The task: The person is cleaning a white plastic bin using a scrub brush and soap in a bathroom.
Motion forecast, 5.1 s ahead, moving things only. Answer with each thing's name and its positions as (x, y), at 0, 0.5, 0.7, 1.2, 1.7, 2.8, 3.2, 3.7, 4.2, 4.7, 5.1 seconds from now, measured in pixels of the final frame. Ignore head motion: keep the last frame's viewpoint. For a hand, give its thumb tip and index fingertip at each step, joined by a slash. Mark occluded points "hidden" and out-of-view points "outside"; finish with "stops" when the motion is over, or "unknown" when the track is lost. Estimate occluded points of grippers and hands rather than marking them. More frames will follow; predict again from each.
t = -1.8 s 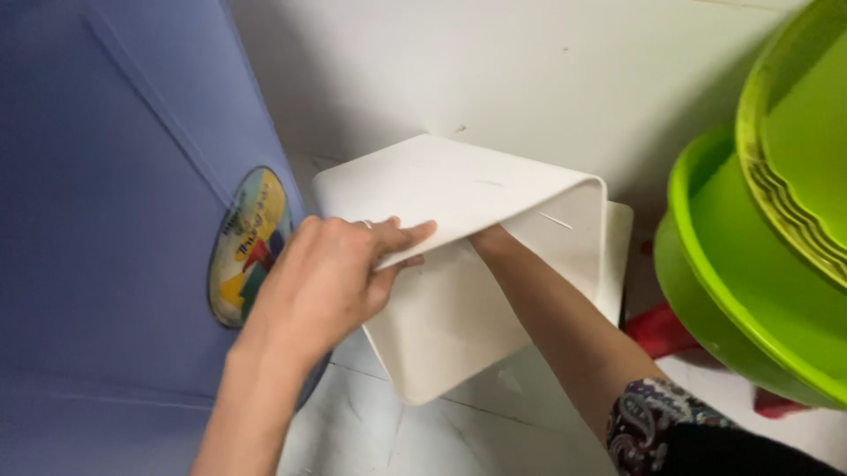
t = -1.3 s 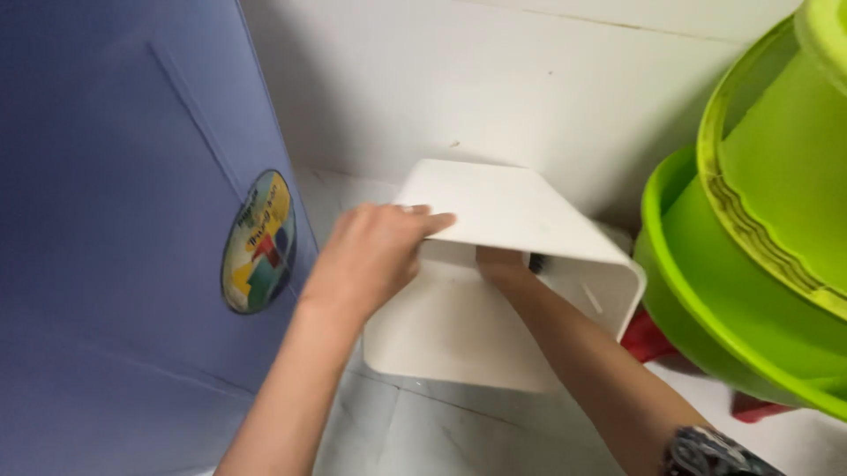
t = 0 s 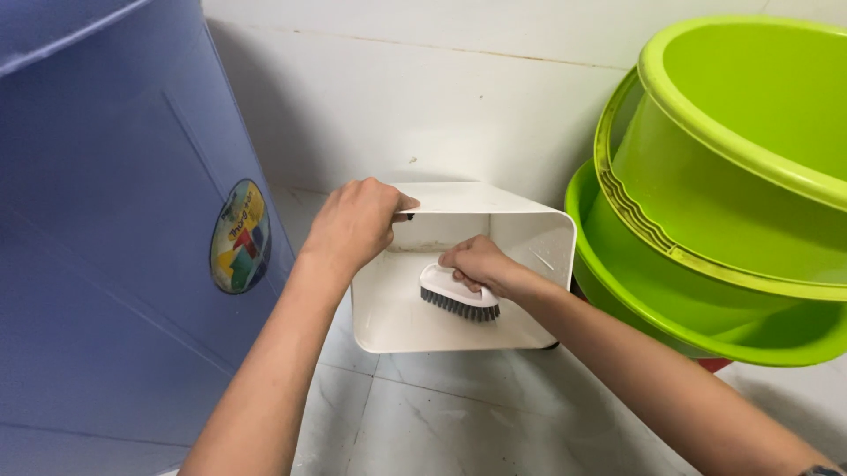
white plastic bin: (461, 268) (463, 268) (463, 264) (462, 259) (447, 259) (462, 256) (465, 280) (466, 292) (472, 288) (471, 284) (465, 283)
white scrub brush with dark bristles: (458, 294) (481, 278) (453, 274) (432, 243) (436, 236) (433, 246) (419, 267) (456, 283) (457, 279) (394, 307) (422, 287)
left hand: (381, 215)/(417, 202) (387, 216)/(418, 206) (389, 217)/(419, 207) (398, 212)/(412, 203) (372, 215)/(402, 199) (373, 201)/(386, 190) (370, 231)/(386, 217) (361, 233)/(374, 228) (352, 233)/(381, 225) (347, 234)/(380, 219) (346, 229)/(373, 220)
right hand: (441, 259)/(442, 265) (470, 248)/(476, 250) (439, 244)/(453, 247) (438, 233)/(444, 230) (409, 240)/(409, 232) (435, 267)/(433, 267) (432, 291)/(424, 290) (475, 304)/(470, 302) (473, 302)/(477, 299) (414, 316)/(414, 317) (438, 307)/(443, 306)

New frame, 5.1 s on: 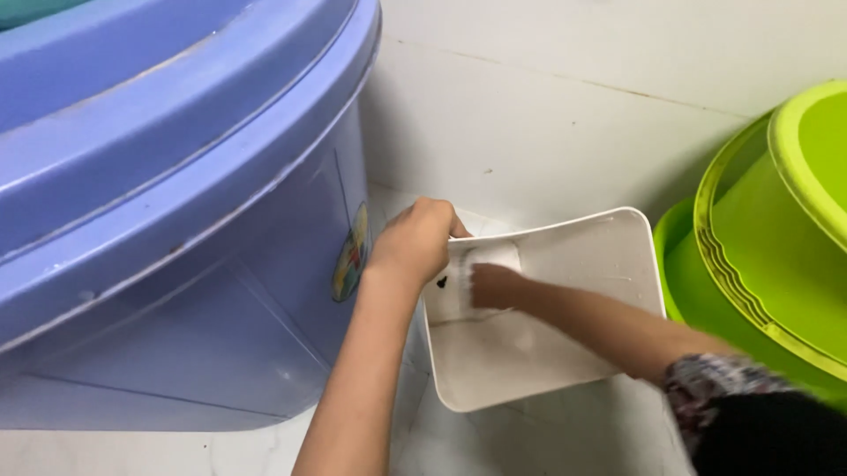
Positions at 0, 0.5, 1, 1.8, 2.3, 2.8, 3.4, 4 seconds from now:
white plastic bin: (540, 309) (546, 312) (552, 315) (514, 229) (485, 222) (485, 242) (488, 234) (502, 240)
white scrub brush with dark bristles: (470, 282) (521, 277) (454, 306) (511, 261) (543, 179) (537, 168) (642, 157) (542, 367)
left hand: (435, 241)/(460, 236) (439, 246)/(467, 243) (443, 243)/(471, 235) (427, 188)/(414, 162) (418, 197)/(387, 182) (388, 217)/(398, 217) (400, 222)/(391, 219) (461, 221)/(450, 215)
right hand: (483, 303)/(487, 303) (500, 303)/(503, 302) (460, 307)/(461, 310) (529, 262)/(520, 257) (566, 183)/(561, 178) (559, 165)/(552, 163) (664, 157)/(652, 154) (548, 339)/(548, 339)

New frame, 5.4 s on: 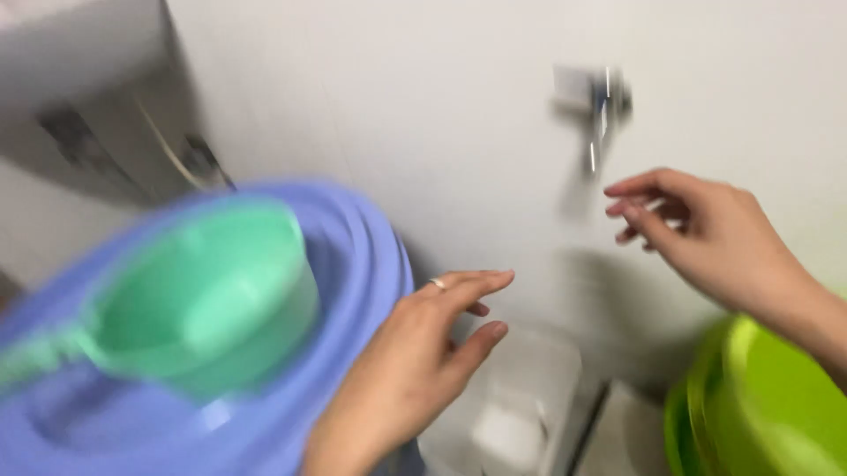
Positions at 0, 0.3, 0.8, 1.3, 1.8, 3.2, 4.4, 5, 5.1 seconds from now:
left hand: (497, 324)/(501, 272) outside unknown
right hand: (613, 208)/(611, 199) outside outside outside outside outside outside unknown

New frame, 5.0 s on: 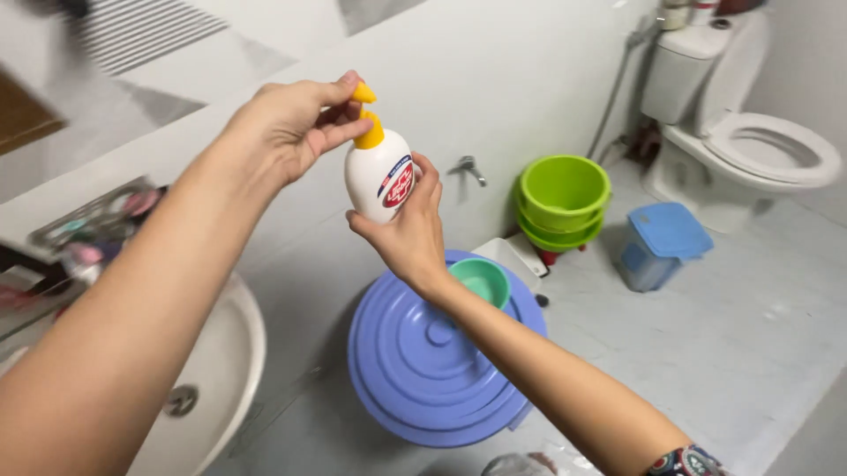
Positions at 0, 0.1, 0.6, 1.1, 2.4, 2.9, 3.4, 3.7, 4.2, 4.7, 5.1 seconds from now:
white soap bottle with yellow pump: (380, 176) (431, 182) (497, 263) (487, 270) (489, 282) (425, 280) (180, 299) (53, 303) outside (53, 256) (53, 261)
left hand: (353, 78)/(362, 92) (418, 84)/(423, 102) (518, 218)/(488, 173) (506, 221)/(472, 195) (492, 232)/(453, 222) (426, 251)/(386, 264) (205, 276)/(144, 298) (75, 285)/outside (21, 307)/outside (51, 260)/(7, 218) (27, 265)/outside
right hand: (348, 216)/(421, 154) (403, 216)/(462, 163) (501, 250)/(472, 251) (494, 248)/(463, 260) (488, 255)/(467, 276) (428, 273)/(410, 266) (196, 324)/(171, 287) (63, 339)/(28, 261) (110, 284)/(107, 278) (138, 225)/(136, 221) (197, 216)/(196, 209)

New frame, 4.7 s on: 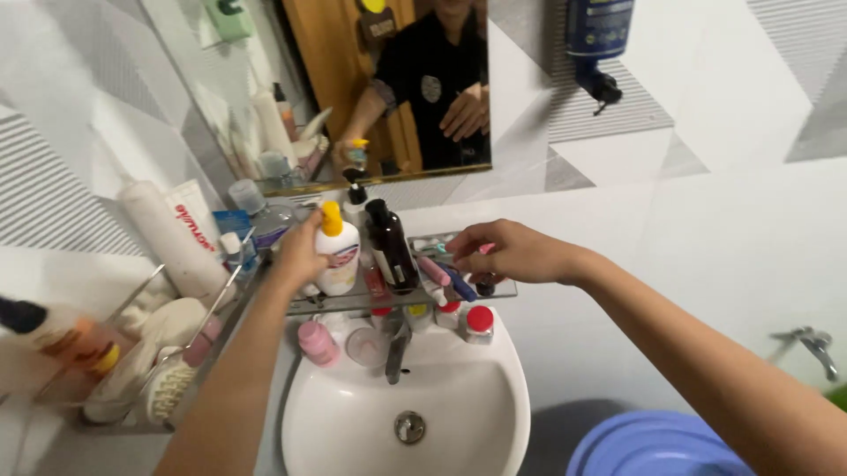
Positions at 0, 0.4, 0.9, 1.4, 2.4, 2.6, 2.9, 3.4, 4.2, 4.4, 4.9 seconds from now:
white plastic bin: (753, 452) (753, 452) (753, 452) (753, 452) (753, 452) (753, 452) (753, 452) (709, 457) (720, 449) (736, 440) (771, 459)
left hand: (332, 257)/(323, 211) (314, 255)/(298, 224) (494, 302)/(495, 272) (779, 331)/(776, 306) (720, 425)/(706, 409) (728, 404)/(714, 393) (724, 394)/(715, 386) (678, 423)/(665, 405) (686, 433)/(677, 428) (707, 434)/(698, 431) (740, 442)/(724, 431)
right hand: (464, 263)/(451, 256) (530, 276)/(515, 265) (780, 382)/(757, 366) outside outside outside/(839, 388) (818, 389)/(798, 393) outside outside outside/(772, 475) (828, 463)/(825, 446)

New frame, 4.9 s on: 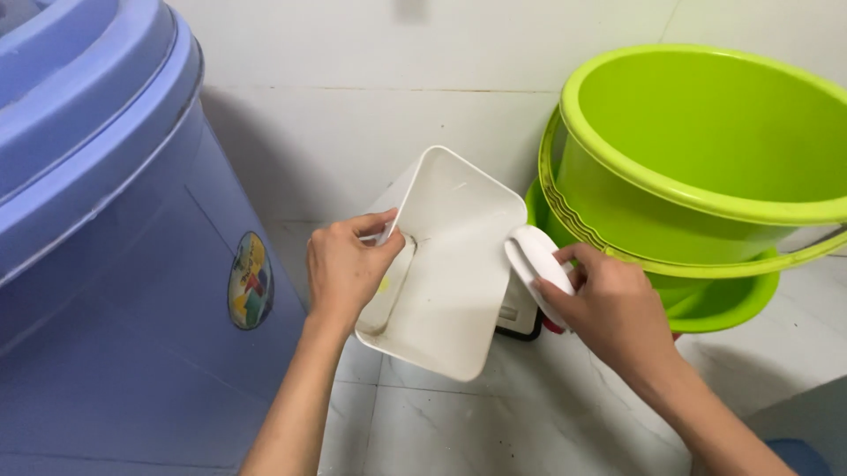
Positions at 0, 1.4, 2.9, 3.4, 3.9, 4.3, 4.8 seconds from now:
white plastic bin: (437, 262) (420, 314) (438, 306) (436, 316) (421, 311) stops
white scrub brush with dark bristles: (540, 274) (428, 273) (431, 277) (431, 284) (420, 274) (408, 284) (378, 294)
left hand: (397, 228)/(389, 210) (396, 251)/(411, 229) (404, 244)/(421, 225) (408, 251)/(422, 227) (400, 252)/(406, 226) (396, 238)/(390, 229) (404, 258)/(371, 243)
right hand: (537, 283)/(558, 259) (425, 264)/(427, 265) (429, 268)/(424, 266) (438, 278)/(433, 269) (439, 276)/(437, 265) (425, 287)/(429, 278) (394, 288)/(396, 277)

